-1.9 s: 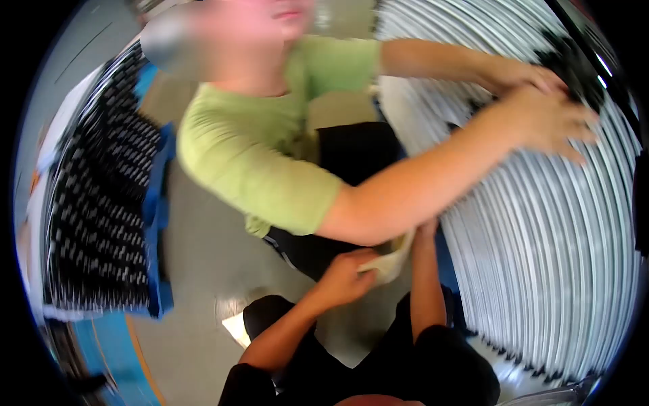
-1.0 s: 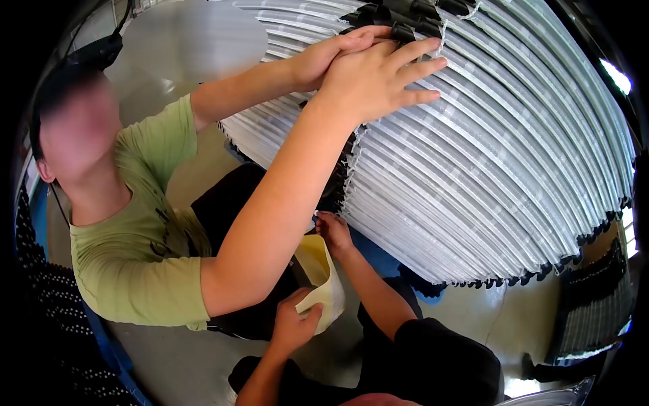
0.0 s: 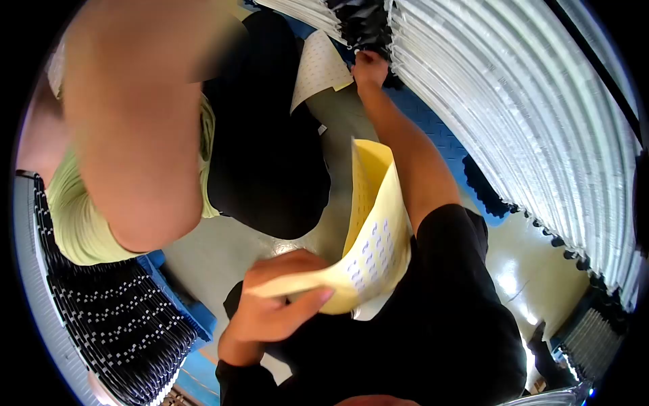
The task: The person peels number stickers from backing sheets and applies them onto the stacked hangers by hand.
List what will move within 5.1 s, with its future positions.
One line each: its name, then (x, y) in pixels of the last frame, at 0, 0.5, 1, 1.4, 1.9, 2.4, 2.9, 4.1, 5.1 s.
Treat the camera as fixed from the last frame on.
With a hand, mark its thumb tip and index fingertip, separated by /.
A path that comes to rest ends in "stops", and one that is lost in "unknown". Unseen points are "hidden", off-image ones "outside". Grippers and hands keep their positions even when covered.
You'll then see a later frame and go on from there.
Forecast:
yellow number sticker backing sheets: (370, 244) (358, 275) (320, 245) (311, 247) (311, 251) (338, 239) (343, 232) (245, 221) (267, 194)
left hand: (327, 289)/(330, 278) (331, 340)/(338, 323) (321, 304)/(326, 282) (312, 305)/(316, 285) (320, 330)/(322, 288) (310, 312)/(337, 279) (314, 298)/(340, 265) (235, 228)/(234, 202) (271, 190)/(267, 158)
right hand: (356, 51)/(356, 51) (360, 47)/(358, 47) (351, 34)/(351, 32) (353, 31)/(352, 29) (342, 30)/(340, 31) (337, 33)/(337, 32) (337, 33)/(339, 31) (333, 27)/(332, 31) (285, 161)/(281, 135)

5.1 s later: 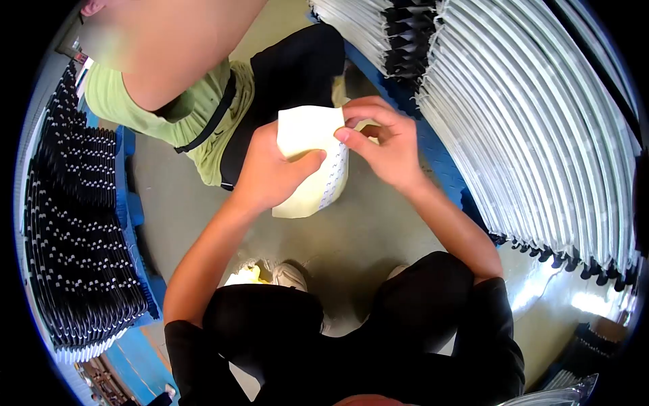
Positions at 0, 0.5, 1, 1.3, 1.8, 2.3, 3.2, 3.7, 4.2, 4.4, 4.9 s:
yellow number sticker backing sheets: (312, 160) (320, 169) (320, 178) (321, 298) (287, 306) (300, 277) (303, 270) (303, 269) (309, 271) (349, 273) (326, 193)
small white number sticker: hidden (345, 131) (363, 108) (378, 91) hidden hidden hidden hidden hidden hidden hidden
left hand: (319, 156)/(324, 130) (321, 161)/(326, 137) (317, 181)/(325, 149) (347, 372)/(367, 354) (325, 347)/(335, 326) (328, 326)/(340, 307) (330, 332)/(346, 300) (328, 330)/(345, 298) (330, 322)/(344, 296) (293, 296)/(336, 276) (326, 185)/(327, 168)
right hand: (338, 136)/(342, 115) (346, 134)/(339, 125) (370, 112)/(365, 113) (381, 89)/(383, 89) (394, 70)/(395, 72) (398, 65)/(399, 67) (393, 65)/(395, 68) (378, 76)/(395, 67) (381, 75)/(401, 64) (371, 110)/(373, 112) (353, 186)/(357, 170)

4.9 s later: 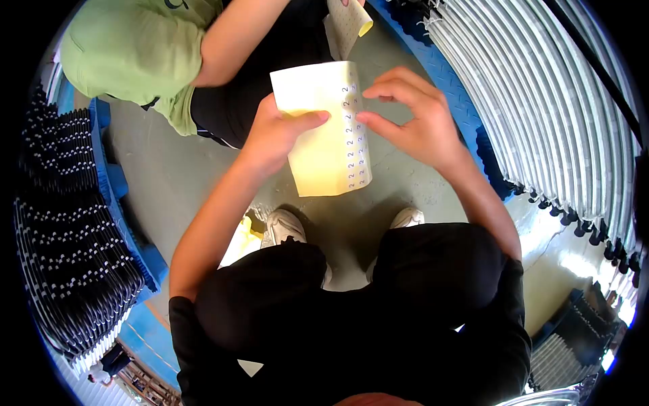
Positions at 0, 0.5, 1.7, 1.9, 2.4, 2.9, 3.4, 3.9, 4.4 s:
left hand: (327, 118)/(327, 95) (338, 129)/(337, 107) (325, 143)/(330, 132) (324, 150)/(330, 140) (323, 154)/(331, 141) (321, 152)/(329, 141) (324, 153)/(331, 145) stops
right hand: (366, 118)/(372, 96) (357, 115)/(360, 104) (359, 120)/(352, 116) (378, 30)/(374, 31) outside outside outside outside outside

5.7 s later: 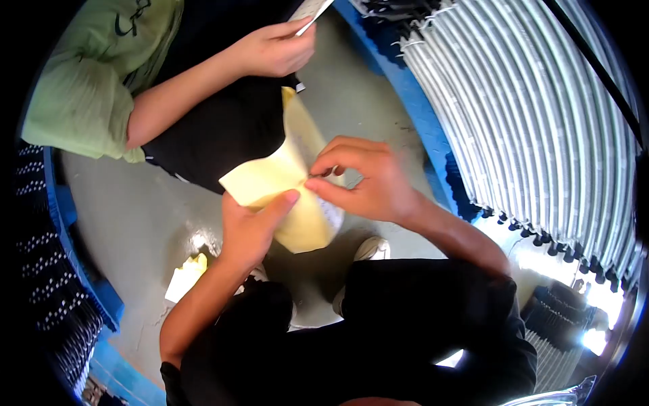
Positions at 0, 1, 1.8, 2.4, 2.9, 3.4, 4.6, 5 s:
yellow number sticker backing sheets: (290, 183) (296, 176) (246, 181) (252, 182) (260, 183) (261, 182) (267, 186) (257, 184)
left hand: (293, 191)/(287, 173) (285, 187)/(274, 167) (253, 193)/(253, 181) (261, 198)/(262, 186) (268, 200)/(269, 188) (269, 201)/(271, 188) (276, 206)/(277, 189) (261, 197)/(260, 173)
right hand: (314, 183)/(320, 176) (389, 11)/(385, 13) outside outside outside outside (345, 2)/outside (331, 69)/(317, 54)

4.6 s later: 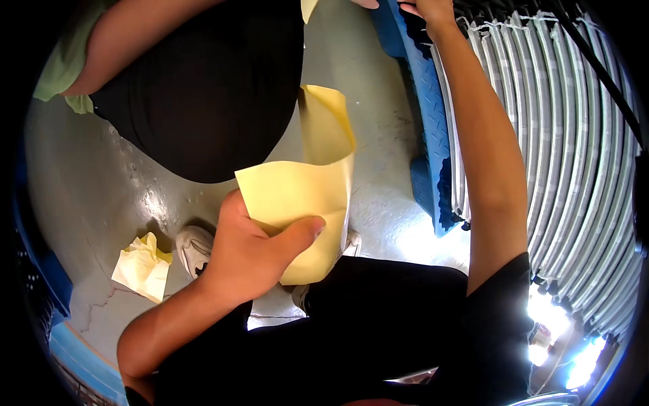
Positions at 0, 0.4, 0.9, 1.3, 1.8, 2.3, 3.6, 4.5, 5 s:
yellow number sticker backing sheets: (307, 193) (301, 194) (340, 242) (311, 193) (297, 186) (305, 178) (310, 192) (326, 197) (280, 172)
left hand: (320, 224)/(319, 199) (310, 216)/(302, 175) (331, 264)/(341, 187) (333, 235)/(325, 176) (320, 225)/(316, 185) (317, 221)/(317, 186) (303, 234)/(301, 214) (315, 234)/(314, 212) (291, 205)/(284, 168)
right hand: outside (423, 66)/(414, 42) (404, 190)/(396, 150) (403, 201)/(436, 186) (363, 198)/(368, 182) (370, 190)/(375, 187) outside outside (425, 5)/outside

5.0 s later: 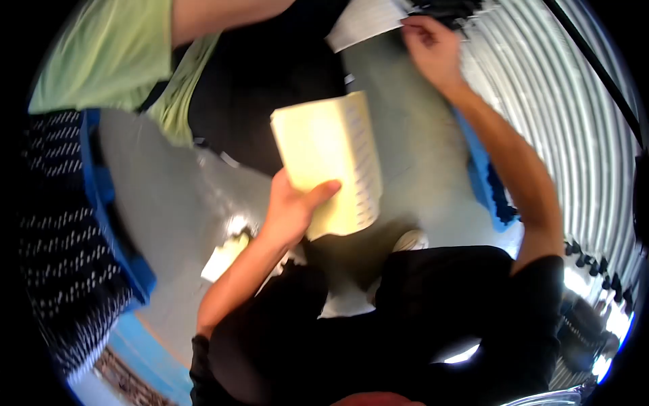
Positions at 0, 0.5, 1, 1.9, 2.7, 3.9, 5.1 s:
yellow number sticker backing sheets: (330, 164) (305, 174) (308, 140) (299, 150) (302, 152) (328, 137) (332, 140)
left hand: (337, 182)/(333, 163) (219, 179)/(285, 148) (301, 168)/(292, 138) (306, 174)/(297, 148) (312, 176)/(303, 152) (303, 173)/(295, 152) (309, 181)/(296, 150)
right hand: (404, 29)/(402, 25) (356, 129)/(324, 75) (349, 112)/(352, 59) (339, 149)/(337, 141) (344, 145)/(342, 141) outside outside

